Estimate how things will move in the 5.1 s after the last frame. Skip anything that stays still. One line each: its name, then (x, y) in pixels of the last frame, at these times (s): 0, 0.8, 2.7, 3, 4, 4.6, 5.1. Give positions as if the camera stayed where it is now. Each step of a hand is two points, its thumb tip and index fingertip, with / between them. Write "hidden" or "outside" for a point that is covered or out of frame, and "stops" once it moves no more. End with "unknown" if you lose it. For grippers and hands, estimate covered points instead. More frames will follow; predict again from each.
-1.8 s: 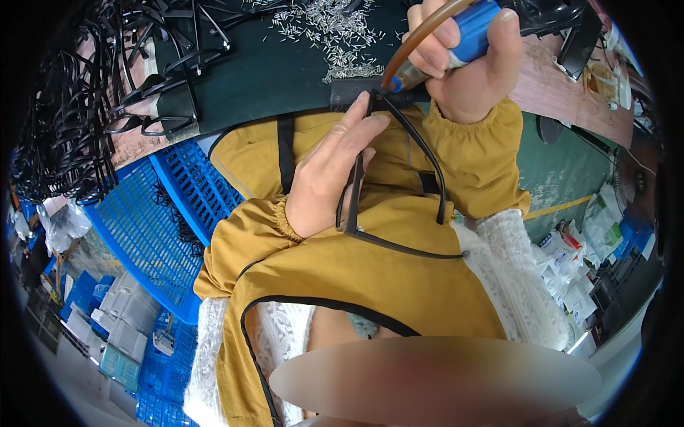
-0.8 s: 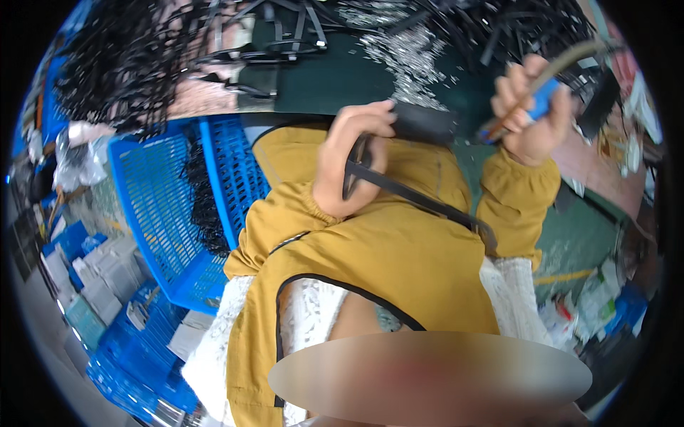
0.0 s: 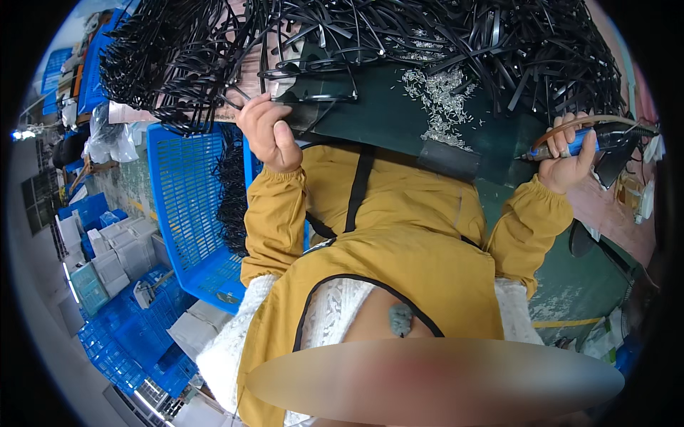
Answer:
black eyeglass frame: (310, 98) (324, 113) hidden hidden hidden hidden hidden
black eyeglass frame: hidden hidden hidden (372, 40) (409, 190) (379, 151) (416, 200)
black temple arm: hidden hidden (529, 202) (534, 180) (503, 160) (381, 126) (425, 204)
black temple arm: hidden hidden hidden hidden hidden (488, 89) (482, 147)
left hand: (283, 120)/(285, 105) (304, 104)/(310, 110) unknown
right hand: (593, 133)/(582, 117) (592, 133)/(580, 119) (496, 175)/(498, 169) (495, 155)/(488, 146) (458, 151)/(458, 144) (479, 52)/(468, 35) (461, 151)/(464, 142)

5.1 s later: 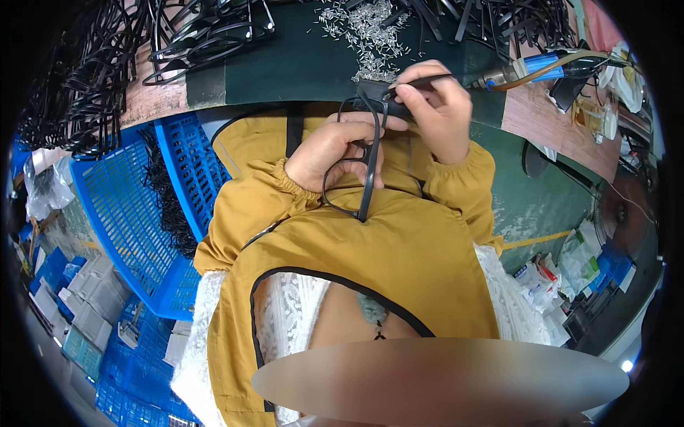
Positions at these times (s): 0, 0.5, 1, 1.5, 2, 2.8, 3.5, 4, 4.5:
blue electric screwdriver: (542, 67) (542, 67) (542, 67) (511, 41) (501, 89) (519, 60) (496, 60) (495, 62) (492, 52)
black eyeglass frame: (361, 153) (363, 155) (354, 141) (342, 128) (376, 165) (363, 163) (362, 138) (376, 165) (356, 163)
black temple arm: (373, 155) (373, 159) (364, 144) (347, 139) (367, 168) (357, 174) (424, 189) (416, 238) (401, 241)
black temple arm: (427, 80) (431, 59) (373, 40) (299, 44) (338, 65) (320, 51) (423, 146) (438, 143) (435, 146)
left hand: (375, 132)/(401, 134) (375, 126)/(401, 128) (368, 103)/(390, 93) (343, 94)/(370, 90) (388, 127)/(394, 129) (365, 111)/(392, 120) (380, 116)/(389, 101) (369, 148)/(401, 122) (363, 143)/(388, 125)
right hand: (403, 88)/(404, 77) (394, 83)/(393, 77) (476, 91)/(481, 77) (554, 26)/(531, 6) (548, 100)/(510, 52) (557, 54)/(521, 24) (542, 44)/(499, 26) (540, 47)/(496, 29) (535, 36)/(489, 18)

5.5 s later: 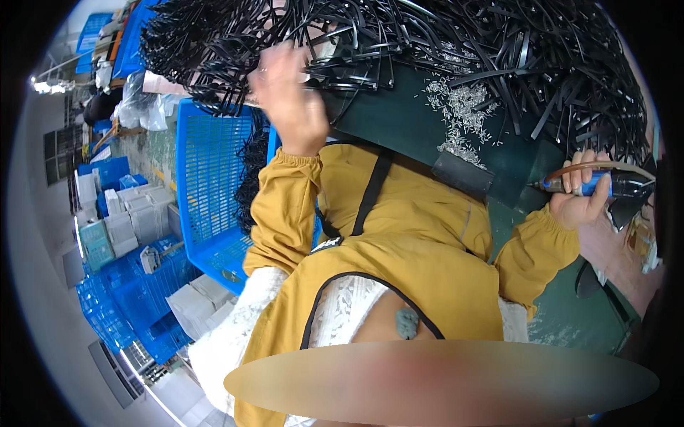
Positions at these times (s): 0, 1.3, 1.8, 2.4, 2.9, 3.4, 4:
bunch of assembled black eyeglass frames: (331, 59) (301, 8) outside outside hidden hidden hidden
left hand: (312, 86)/(293, 46) outside outside outside outside outside outside
right hand: (608, 181)/(601, 156) (612, 207)/(620, 203) (572, 126)/(587, 119) (613, 134)/(634, 131) (616, 140)/(620, 130) (598, 167)/(611, 158) (590, 228)/(587, 222)

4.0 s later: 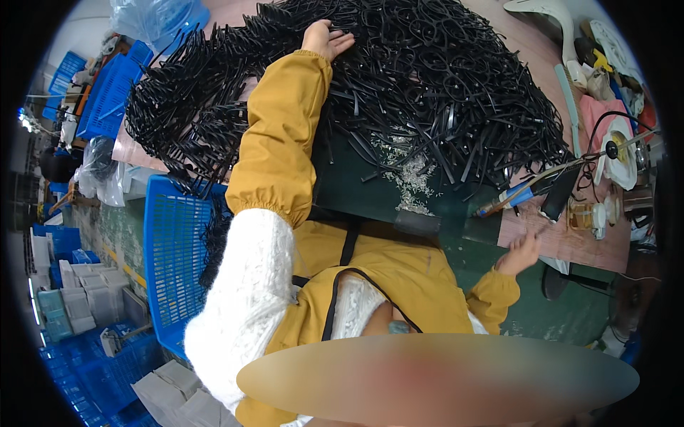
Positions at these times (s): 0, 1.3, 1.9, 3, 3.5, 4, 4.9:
black eyeglass frame: hidden hidden (365, 134) (391, 244) (369, 216) (361, 212) (393, 244)
black temple arm: hidden hidden (356, 213) (458, 210) (447, 223) (416, 254) (390, 293)
left hand: (323, 21)/(332, 26) (280, 2)/(281, 0) (352, 111)/(363, 100) (407, 252)/(395, 229) (380, 217)/(375, 194) (366, 193)/(380, 191) (396, 217)/(416, 237)
right hand: (530, 231)/(526, 228) outside (364, 183)/(380, 184) (430, 210)/(430, 208) (427, 213)/(422, 193) (435, 110)/(426, 103) (449, 213)/(443, 199)

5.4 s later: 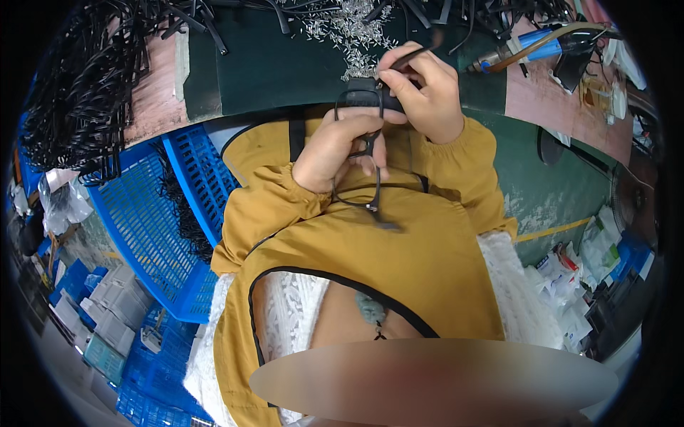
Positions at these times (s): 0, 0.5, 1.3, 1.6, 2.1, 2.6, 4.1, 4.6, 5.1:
blue electric screwdriver: (540, 45) (540, 45) (478, 19) (489, 26) (499, 71) (483, 49) (480, 38) (480, 43) (472, 27)
black eyeglass frame: (369, 147) (361, 137) (357, 132) (383, 159) (377, 159) (377, 159) (357, 149) (361, 157) (353, 156)
black temple arm: (382, 220) (322, 224) (316, 240) (294, 187) (284, 192) (283, 189) (404, 221) (406, 229) (399, 227)
black temple arm: (411, 56) (357, 26) (280, 37) (342, 59) (339, 66) (341, 61) (442, 141) (433, 145) (424, 141)
left hand: (377, 113)/(400, 121) (367, 100)/(393, 97) (355, 97)/(379, 94) (395, 115)/(400, 121) (388, 120)/(392, 121) (385, 116)/(404, 121) (375, 137)/(387, 122) (366, 138)/(384, 125) (370, 136)/(381, 123)
right hand: (383, 76)/(385, 69) (434, 74)/(435, 58) outside outside (518, 76)/(483, 31) (507, 22)/(476, 8) outside (483, 5)/outside (465, 15)/(450, 19)

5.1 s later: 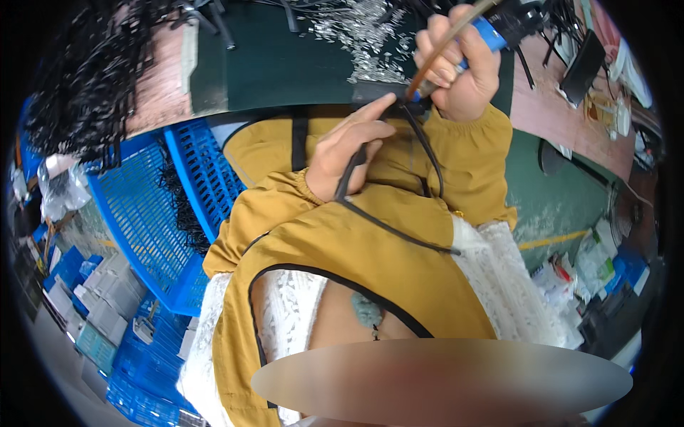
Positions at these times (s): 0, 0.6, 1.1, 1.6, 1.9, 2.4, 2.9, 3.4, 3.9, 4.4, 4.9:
blue electric screwdriver: (484, 37) (538, 46) stops
black eyeglass frame: (356, 158) (196, 67) hidden hidden hidden (202, 69) stops
black temple arm: (398, 232) (166, 41) hidden hidden hidden (164, 42) stops
black temple arm: (427, 147) (245, 21) hidden hidden hidden (249, 26) stops
black eyeglass frame: hidden hidden hidden hidden outside (339, 118) (354, 136) (289, 107) (297, 105) (368, 150) (370, 148)
black temple arm: hidden hidden hidden hidden (533, 80) (466, 72) (462, 70) (404, 141) (392, 154) (367, 218) (377, 185)
black temple arm: hidden hidden hidden hidden hidden hidden hidden hidden (498, 21) (441, 74) (401, 50)
left hand: (374, 138)/(386, 127) (197, 62)/(220, 94) unknown
right hand: (478, 25)/(463, 27) (489, 42)/(503, 31) (505, 45)/(513, 41) (521, 50)/(527, 47) (548, 104)/(549, 99) (410, 75)/(408, 68) (410, 77)/(411, 71) (368, 35)/(336, 14) (454, 7)/(433, 2) (402, 83)/(404, 73) (385, 91)/(383, 74)

